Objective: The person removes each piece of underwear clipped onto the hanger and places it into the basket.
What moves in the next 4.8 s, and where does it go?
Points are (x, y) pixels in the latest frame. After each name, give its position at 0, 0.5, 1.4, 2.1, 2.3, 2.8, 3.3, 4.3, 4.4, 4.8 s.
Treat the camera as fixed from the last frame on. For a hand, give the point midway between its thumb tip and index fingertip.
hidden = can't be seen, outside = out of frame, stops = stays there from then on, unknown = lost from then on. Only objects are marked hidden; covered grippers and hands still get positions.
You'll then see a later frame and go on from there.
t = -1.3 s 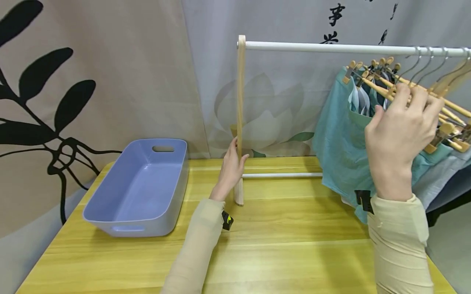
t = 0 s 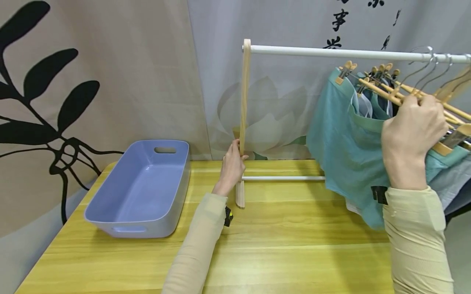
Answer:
wooden clip hanger: (397, 101) (396, 99) (367, 109) (354, 118) (348, 122) (339, 131) (318, 141) (297, 151) stops
teal underwear: (361, 155) (355, 151) (343, 163) (331, 171) (324, 174) (314, 182) (296, 192) (281, 202) stops
left hand: (239, 147) (239, 148) (239, 148) (240, 147) (240, 147) (234, 136) (235, 120) (228, 135) stops
right hand: (403, 108) (402, 103) (374, 112) (368, 124) (363, 126) (352, 134) (333, 144) (314, 155) stops

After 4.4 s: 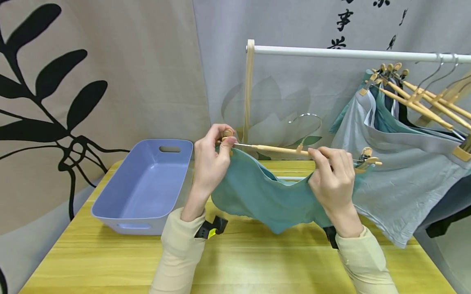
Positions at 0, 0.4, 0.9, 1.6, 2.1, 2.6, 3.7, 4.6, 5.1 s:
wooden clip hanger: (299, 151) (298, 152) (296, 153) (285, 156) (276, 161) (270, 164) stops
teal underwear: (281, 200) (280, 203) (310, 220) (303, 219) (301, 219) (305, 217) (309, 212) (310, 211) (305, 232)
left hand: (231, 135) (231, 137) (229, 138) (231, 140) (254, 161) (245, 163) stops
right hand: (316, 155) (315, 155) (312, 155) (301, 159) (291, 161) (293, 159) (318, 159) stops

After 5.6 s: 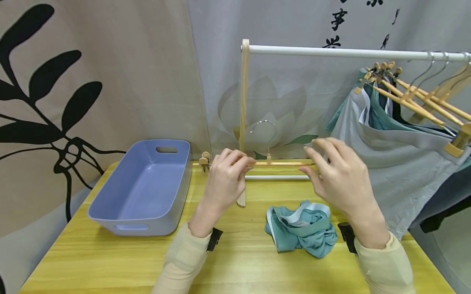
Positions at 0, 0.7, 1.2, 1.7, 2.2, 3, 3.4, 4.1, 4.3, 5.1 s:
wooden clip hanger: (269, 163) (282, 163) (285, 162) (289, 163) (296, 160) (298, 160) (299, 160) (303, 159) (304, 159) (308, 158)
teal underwear: (302, 229) (302, 229) (307, 232) (300, 229) (244, 194) (154, 184) (158, 198) (150, 200) stops
left hand: (247, 163) (274, 180) (311, 232) (293, 223) (236, 188) (143, 173) (152, 179) (186, 171) (201, 166) (236, 148)
right hand: (298, 158) (295, 165) (297, 165) (300, 166) (308, 164) (311, 165) (312, 165) (316, 163) stops

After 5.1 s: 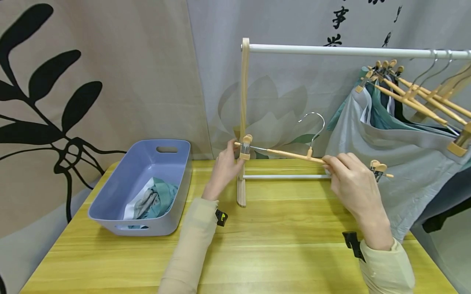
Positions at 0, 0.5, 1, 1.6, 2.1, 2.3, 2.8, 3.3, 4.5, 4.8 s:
wooden clip hanger: (309, 158) (312, 157) (316, 153) (331, 131) (329, 103) (321, 92) (295, 86) (274, 94) (263, 90) (265, 93)
right hand: (321, 162) (323, 161) (328, 157) (346, 135) (349, 105) (345, 96) (314, 87) (291, 93) (274, 112) (292, 112)

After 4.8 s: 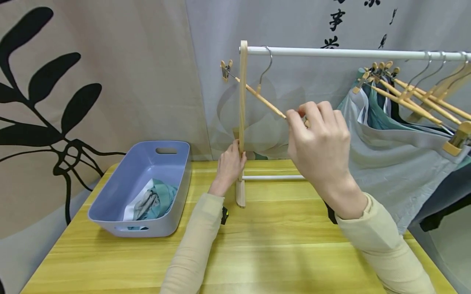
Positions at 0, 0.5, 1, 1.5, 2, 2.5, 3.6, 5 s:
wooden clip hanger: (401, 102) (401, 102) (401, 102) (397, 100) (399, 101) (396, 98) (390, 97) (389, 99)
light gray underwear: (385, 165) (385, 165) (385, 165) (372, 166) (372, 166) (368, 163) (358, 161) (356, 161)
right hand: (289, 113) (349, 89) (394, 86) (406, 101) (408, 103) (407, 101) (400, 98) (396, 99)

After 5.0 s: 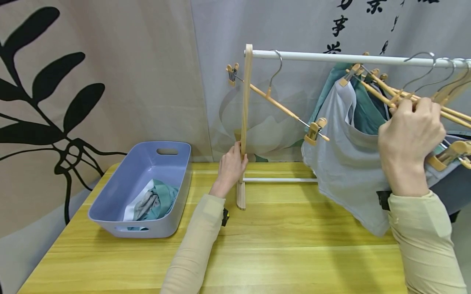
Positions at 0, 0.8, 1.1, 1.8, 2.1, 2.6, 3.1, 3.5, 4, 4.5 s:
wooden clip hanger: (392, 105) (384, 120) (377, 123) (348, 132) (339, 135) (328, 144) (318, 152) (314, 158) (298, 167) (289, 174)
light gray underwear: (359, 165) (355, 175) (349, 178) (325, 184) (317, 189) (304, 196) (296, 202) (293, 205) (283, 214) (275, 219)
left hand: (239, 148) (239, 149) (239, 148) (239, 148) (239, 149) (239, 148) (234, 142) (239, 132) (239, 140) (232, 151)
right hand: (398, 104) (388, 119) (380, 122) (351, 132) (343, 137) (334, 145) (323, 154) (320, 159) (303, 168) (293, 173)

